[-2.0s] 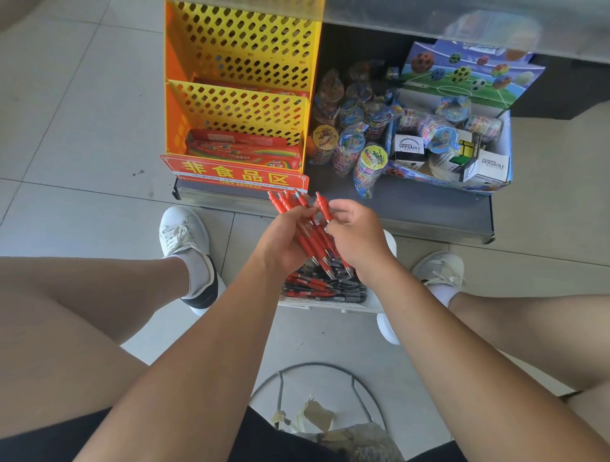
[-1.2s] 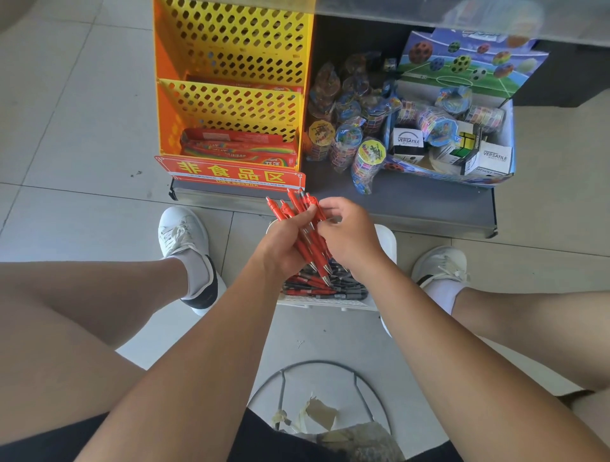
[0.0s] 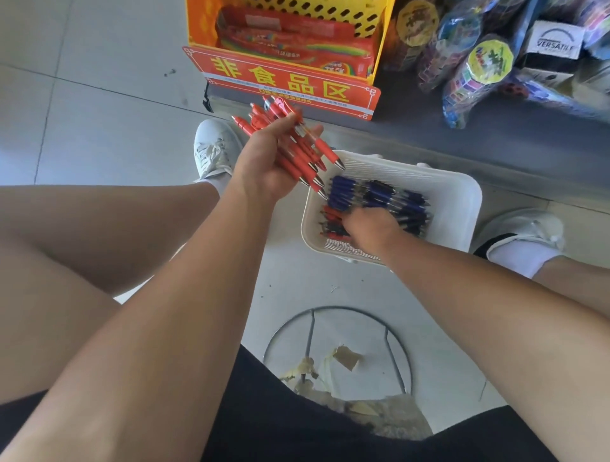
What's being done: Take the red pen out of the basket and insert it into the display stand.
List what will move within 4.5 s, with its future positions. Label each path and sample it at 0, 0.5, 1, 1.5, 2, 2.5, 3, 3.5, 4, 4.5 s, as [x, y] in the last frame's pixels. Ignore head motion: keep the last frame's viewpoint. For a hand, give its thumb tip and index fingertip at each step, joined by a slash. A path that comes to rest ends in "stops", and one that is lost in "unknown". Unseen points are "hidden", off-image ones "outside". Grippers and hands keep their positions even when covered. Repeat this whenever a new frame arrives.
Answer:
bunch of red pens: [289, 148] [283, 143] [286, 150] [309, 152] [315, 146] [347, 134] [339, 46] hidden hidden hidden
small bunch of red pens: [335, 223] [334, 224] [349, 211] [372, 126] hidden hidden hidden hidden hidden hidden
left hand: [302, 122]/[310, 119] [295, 121]/[303, 115] [297, 125]/[306, 120] [324, 129]/[332, 130] [348, 109]/[348, 116] [392, 98]/[382, 100] outside unknown
right hand: [356, 235]/[352, 225] [359, 235]/[356, 228] [358, 227]/[364, 223] [375, 150]/[371, 159] [334, 127]/[345, 116] [437, 117]/[395, 131] [455, 56]/[420, 70] unknown

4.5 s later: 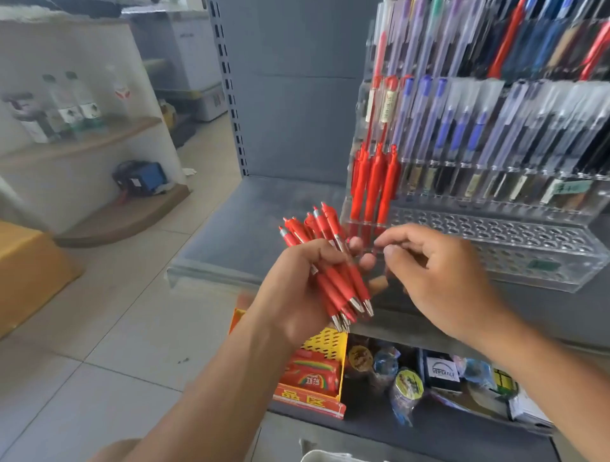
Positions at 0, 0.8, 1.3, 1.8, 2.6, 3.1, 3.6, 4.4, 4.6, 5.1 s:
bunch of red pens: [329, 268] [348, 287] [346, 278] [350, 278] [346, 281] [347, 280] [345, 281] [352, 287] [358, 296] [356, 293]
red click pen: hidden [378, 271] [461, 139] [430, 147] [413, 159] [409, 159] [414, 160] [408, 172] stops
left hand: [352, 262]/[364, 243] [382, 273]/[393, 262] [382, 257]/[380, 236] [386, 256]/[384, 238] [382, 258]/[385, 241] [382, 259]/[386, 239] [382, 258]/[386, 240] [388, 282]/[396, 256] [395, 283]/[406, 270] [390, 250]/[400, 256]
right hand: [386, 248]/[371, 249] [362, 229]/[374, 251] [484, 102]/[501, 47] [438, 122]/[454, 74] [410, 148]/[420, 94] [404, 149]/[412, 96] [410, 147]/[423, 94] [352, 187]/[344, 196] [319, 236]/[320, 240] [331, 202]/[332, 218]

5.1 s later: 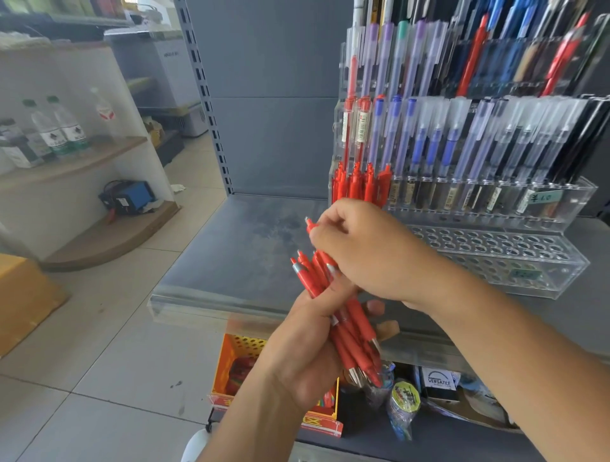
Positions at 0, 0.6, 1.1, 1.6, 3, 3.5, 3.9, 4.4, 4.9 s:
bunch of red pens: [338, 317] [330, 308] [329, 309] [326, 310] [339, 324] [342, 323] [341, 322] [332, 320] [333, 319]
red click pen: [337, 278] [424, 159] [400, 174] [379, 208] hidden hidden hidden hidden hidden
red click pen: hidden hidden hidden hidden [346, 298] [421, 167] [413, 172] [396, 184] [381, 204]
left hand: [369, 272]/[381, 276] [350, 264]/[362, 270] [350, 267]/[362, 270] [351, 270]/[360, 274] [375, 299]/[381, 278] [360, 294]/[376, 277] [362, 291]/[377, 272] [354, 291]/[368, 275] [354, 290]/[368, 273]
right hand: [309, 225]/[312, 241] [433, 122]/[436, 73] [405, 140]/[413, 97] [382, 170]/[375, 148] [318, 238]/[322, 233] [453, 101]/[460, 89] [427, 121]/[428, 109] [398, 136]/[399, 119] [381, 173]/[380, 135]

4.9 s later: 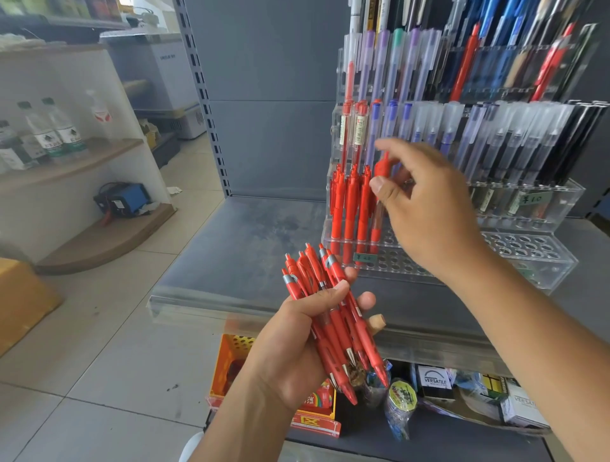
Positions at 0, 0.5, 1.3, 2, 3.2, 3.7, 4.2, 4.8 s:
bunch of red pens: [333, 317] [340, 316] [341, 324] [336, 320] [315, 294] [309, 267] stops
red click pen: [378, 205] [387, 216] stops
red click pen: hidden hidden [335, 284] [431, 160] [422, 166] [418, 170] [402, 181] [391, 206]
left hand: [353, 289]/[366, 272] [362, 287]/[379, 269] [367, 301]/[385, 290] [361, 298]/[377, 283] [337, 268]/[352, 254] [328, 244]/[339, 232] [328, 243]/[341, 231] [322, 245]/[337, 235]
right hand: [378, 175]/[377, 138] [376, 196]/[372, 156] [320, 249]/[319, 257] [448, 116]/[475, 68] [426, 142]/[452, 99] [418, 146]/[438, 105] [395, 166]/[408, 117] [401, 184]/[388, 157]

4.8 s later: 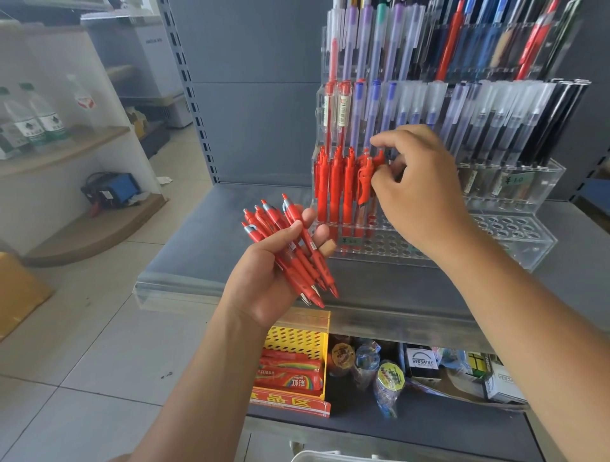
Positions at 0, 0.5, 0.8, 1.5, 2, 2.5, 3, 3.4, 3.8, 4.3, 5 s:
bunch of red pens: [292, 251] [297, 265] [294, 273] [298, 275] [296, 271] [295, 269] [289, 260] [295, 249] [297, 255] [302, 267] [301, 262]
red click pen: hidden hidden hidden [290, 250] [292, 237] [417, 122] [392, 157] [374, 194] [373, 188] [371, 178] [371, 178]
red click pen: hidden hidden hidden hidden hidden hidden hidden hidden hidden [293, 232] [393, 100]
left hand: [306, 228]/[319, 217] [315, 245]/[334, 235] [314, 254]/[333, 243] [323, 257]/[335, 241] [329, 264]/[338, 246] [319, 247]/[334, 225] [305, 238]/[316, 215] [313, 230]/[322, 209] [321, 241]/[334, 224] [320, 252]/[331, 234] [326, 240]/[340, 215]
right hand: [385, 165]/[372, 139] [314, 155]/[292, 148] [293, 194]/[276, 171] [276, 202]/[276, 209] [284, 167]/[283, 175] [452, 54]/[456, 17] [408, 111]/[409, 94] [381, 152]/[375, 146] [306, 147]/[292, 147] [279, 193]/[287, 187] [425, 37]/[413, 26]

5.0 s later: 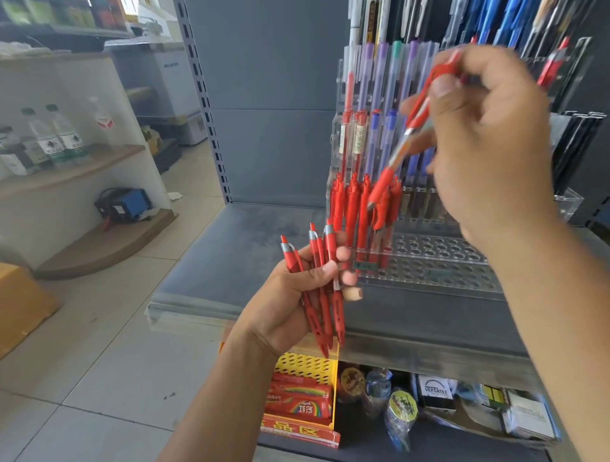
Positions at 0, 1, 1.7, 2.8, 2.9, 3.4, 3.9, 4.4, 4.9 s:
bunch of red pens: [316, 288] [311, 280] [309, 279] [296, 291] [297, 293] [298, 288] stops
red click pen: [412, 133] [398, 196] [393, 227] stops
red pen with silver band: hidden hidden hidden [296, 255] [299, 245] [451, 131] [429, 179] [408, 202] [407, 207]
left hand: [342, 266]/[356, 241] [327, 253]/[338, 230] [324, 251]/[335, 229] [276, 230]/[320, 232] [277, 232]/[321, 239] [279, 232]/[315, 230] [280, 232]/[317, 231] [280, 232]/[316, 230] [276, 229]/[315, 229]
right hand: [445, 77]/[432, 66] [406, 169]/[405, 142] [400, 205]/[387, 179] [284, 257]/[291, 249] [288, 247]/[297, 254] [439, 118]/[437, 104] [417, 171]/[443, 108] [401, 193]/[405, 157] [416, 171]/[403, 145]

